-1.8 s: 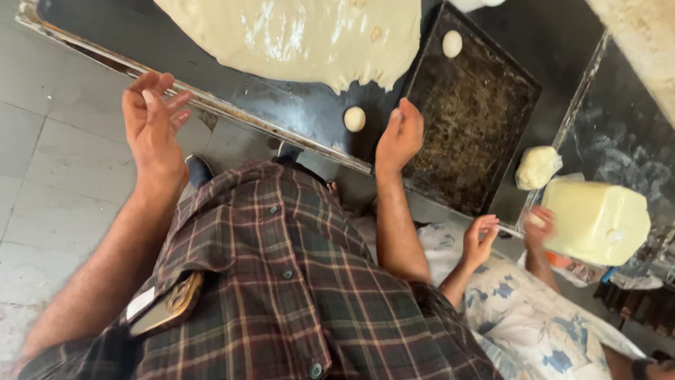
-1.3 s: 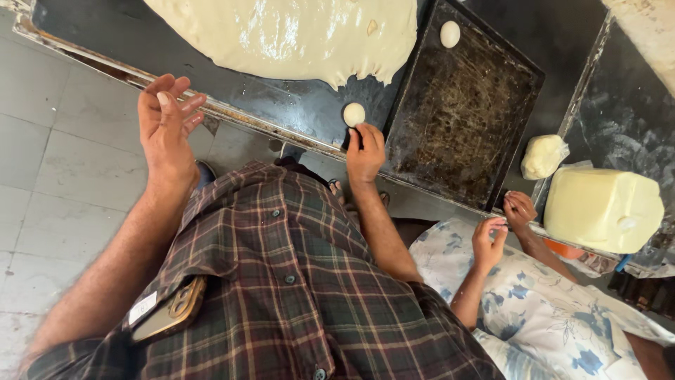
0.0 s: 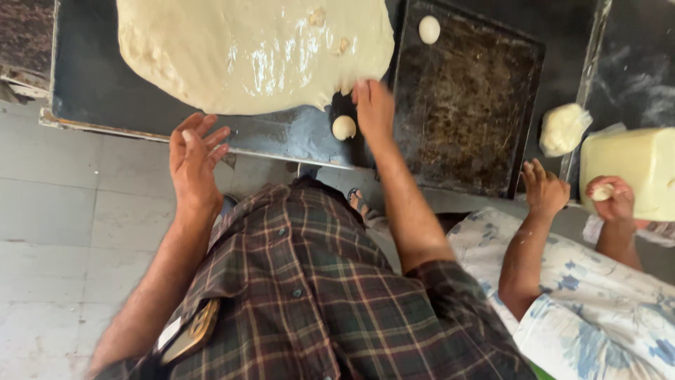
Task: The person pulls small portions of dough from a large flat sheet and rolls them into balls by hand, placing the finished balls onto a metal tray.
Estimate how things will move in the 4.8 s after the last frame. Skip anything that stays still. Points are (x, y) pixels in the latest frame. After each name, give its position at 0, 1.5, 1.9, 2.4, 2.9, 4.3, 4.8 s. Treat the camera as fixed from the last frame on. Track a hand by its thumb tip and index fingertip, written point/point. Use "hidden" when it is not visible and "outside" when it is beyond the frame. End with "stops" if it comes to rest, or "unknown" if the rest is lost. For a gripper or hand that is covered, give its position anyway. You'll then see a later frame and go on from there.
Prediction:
small dough ball: (344, 128) (344, 128) (335, 129) (323, 132) (312, 134) (317, 176) (322, 171)
left hand: (187, 127)/(196, 114) (170, 145)/(177, 131) (171, 142)/(179, 130) (165, 141)/(176, 130) (181, 123)/(208, 107) (233, 96)/(309, 37) (227, 87)/(305, 34)
right hand: (364, 73)/(362, 76) (361, 91)/(360, 86) (328, 108)/(336, 109) (339, 113)/(345, 114) (303, 138)/(309, 129) (287, 165)/(288, 163) (304, 147)/(301, 149)

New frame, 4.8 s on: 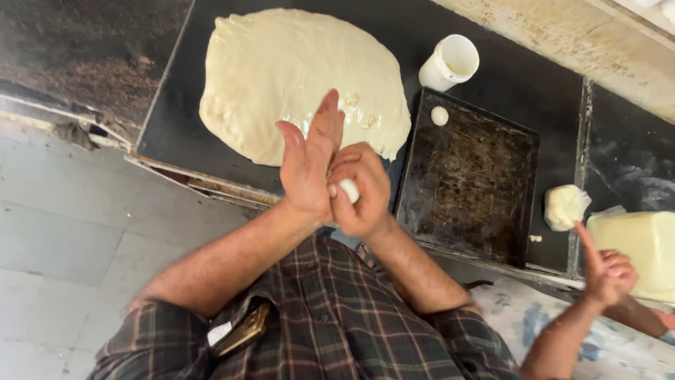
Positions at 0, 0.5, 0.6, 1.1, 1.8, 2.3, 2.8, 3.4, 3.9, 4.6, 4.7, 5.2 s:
small dough ball: (348, 190) (363, 164) (354, 190) (367, 167) (362, 187) (377, 180) (495, 152) (430, 157) (337, 189) (317, 192) (317, 192) hidden
left hand: (285, 126)/(338, 98) (299, 128)/(341, 92) (293, 127)/(339, 91) (303, 136)/(340, 91) (325, 161)/(339, 87) (358, 196)/(348, 109) (230, 187)/(208, 166) (197, 198)/(181, 181) (225, 204)/(217, 185) (313, 198)/(316, 185) (312, 199)/(317, 186) (307, 199)/(312, 190)
right hand: (338, 165)/(336, 166) (344, 158)/(349, 157) (344, 167)/(345, 163) (342, 161)/(350, 156) (355, 174)/(357, 164) (355, 174)/(359, 170) (480, 139)/(491, 135) (437, 171)/(450, 160) (332, 190)/(340, 176) (313, 198)/(314, 191) stops

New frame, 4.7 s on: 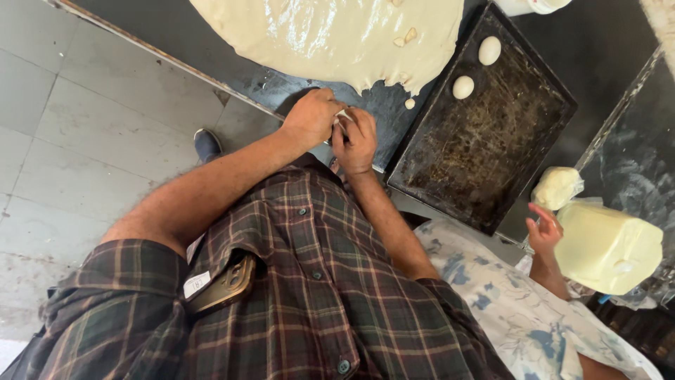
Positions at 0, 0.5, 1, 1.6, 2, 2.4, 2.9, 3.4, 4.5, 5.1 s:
small dough ball: (343, 115) hidden hidden hidden (356, 148) (415, 146) (403, 157) (394, 180) (522, 112) (522, 112)
left hand: (334, 122)/(344, 108) (328, 119)/(337, 111) (323, 108)/(327, 100) (302, 117)/(297, 100) (358, 77)/(396, 96) (392, 77)/(447, 55) (378, 74)/(455, 54) (400, 82)/(475, 37) (198, 99)/(184, 64) (210, 85)/(211, 65)
right hand: (337, 124)/(341, 116) (335, 125)/(338, 120) (365, 135)/(368, 133) (358, 123)/(365, 125) (354, 156)/(363, 154) (418, 159)/(422, 166) (401, 178)/(411, 184) (430, 173)/(443, 174) (529, 100)/(543, 91) (374, 106)/(377, 99)

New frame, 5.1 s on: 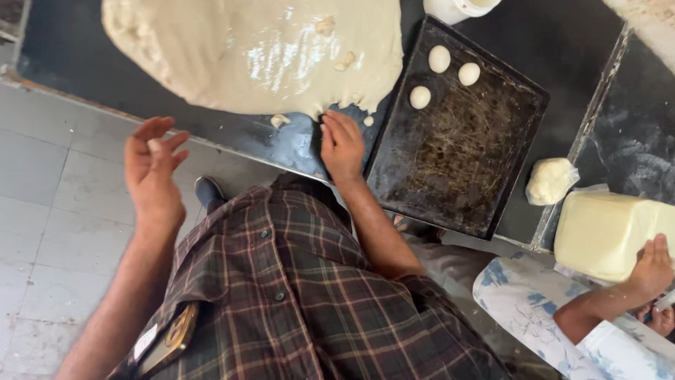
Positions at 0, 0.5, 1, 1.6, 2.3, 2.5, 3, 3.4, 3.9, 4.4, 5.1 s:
left hand: (158, 141)/(159, 124) (165, 152)/(167, 138) (123, 174)/(127, 162) (169, 164)/(174, 151) (160, 221)/(163, 210) (170, 216)/(173, 204) (177, 207)/(182, 196) (169, 210)/(175, 197) (164, 205)/(172, 194) (143, 205)/(156, 194) (137, 185)/(150, 175)
right hand: (326, 123)/(327, 117) (318, 112)/(316, 102) (312, 126)/(316, 118) (290, 122)/(285, 114) (359, 178)/(369, 178) (345, 174)/(359, 169) (324, 187)/(333, 185) (319, 182)/(327, 183) (308, 173)/(316, 176) (301, 171)/(311, 171) (350, 146)/(362, 136)

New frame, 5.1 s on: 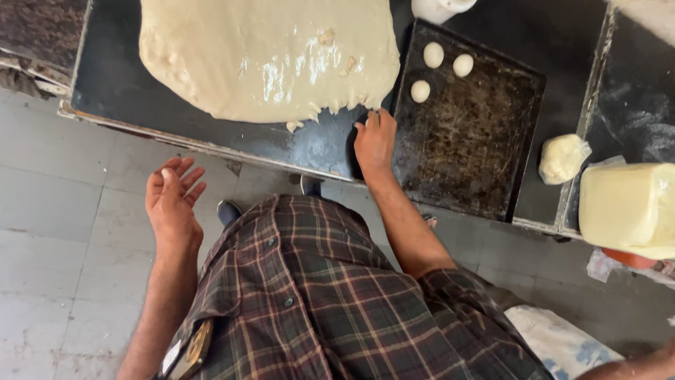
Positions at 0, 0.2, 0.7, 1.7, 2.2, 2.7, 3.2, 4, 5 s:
small dough ball: hidden (356, 135) (350, 138) (336, 146) (336, 146) (322, 147) (307, 149) (321, 185) (328, 152)
left hand: (166, 170)/(177, 162) (168, 169)/(178, 161) (160, 167)/(170, 160) (159, 141)/(182, 135) (108, 172)/(133, 164) (136, 165)/(158, 156) (172, 114)/(211, 105) (255, 115)/(312, 54) (239, 112)/(304, 66)
right hand: (358, 123)/(369, 111) (349, 137)/(355, 128) (330, 136)/(339, 134) (356, 111)/(390, 74) (351, 107)/(358, 106) (321, 128)/(329, 130) (299, 160)/(306, 150) (296, 169)/(303, 171) (294, 157)/(303, 154)

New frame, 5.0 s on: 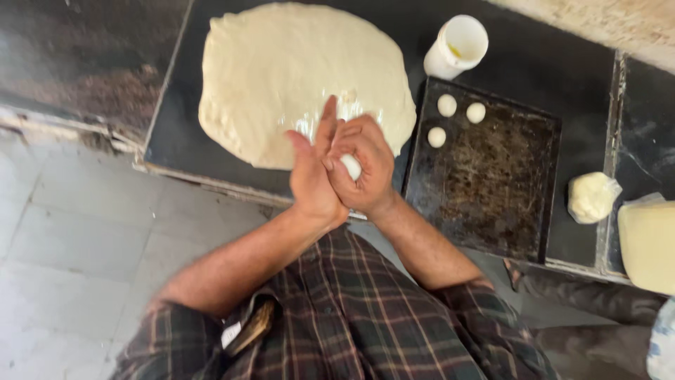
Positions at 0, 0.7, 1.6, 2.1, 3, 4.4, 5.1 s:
small dough ball: (350, 167) (360, 176) (501, 145) (452, 137) stops
gold smartphone: (251, 327) (251, 327) (251, 327) (251, 327) (251, 327) (222, 333) (223, 333)
left hand: (282, 137)/(331, 104) (303, 117)/(350, 96) (386, 164)/(367, 97) (262, 180)/(236, 161) (244, 202)/(232, 184) (238, 328)/(244, 301) (237, 325)/(240, 303)
right hand: (324, 166)/(331, 163) (350, 155)/(356, 152) (499, 137)/(500, 132) (475, 154)/(489, 141) (426, 105)/(441, 92) (321, 165)/(321, 150) (324, 162)/(324, 148)

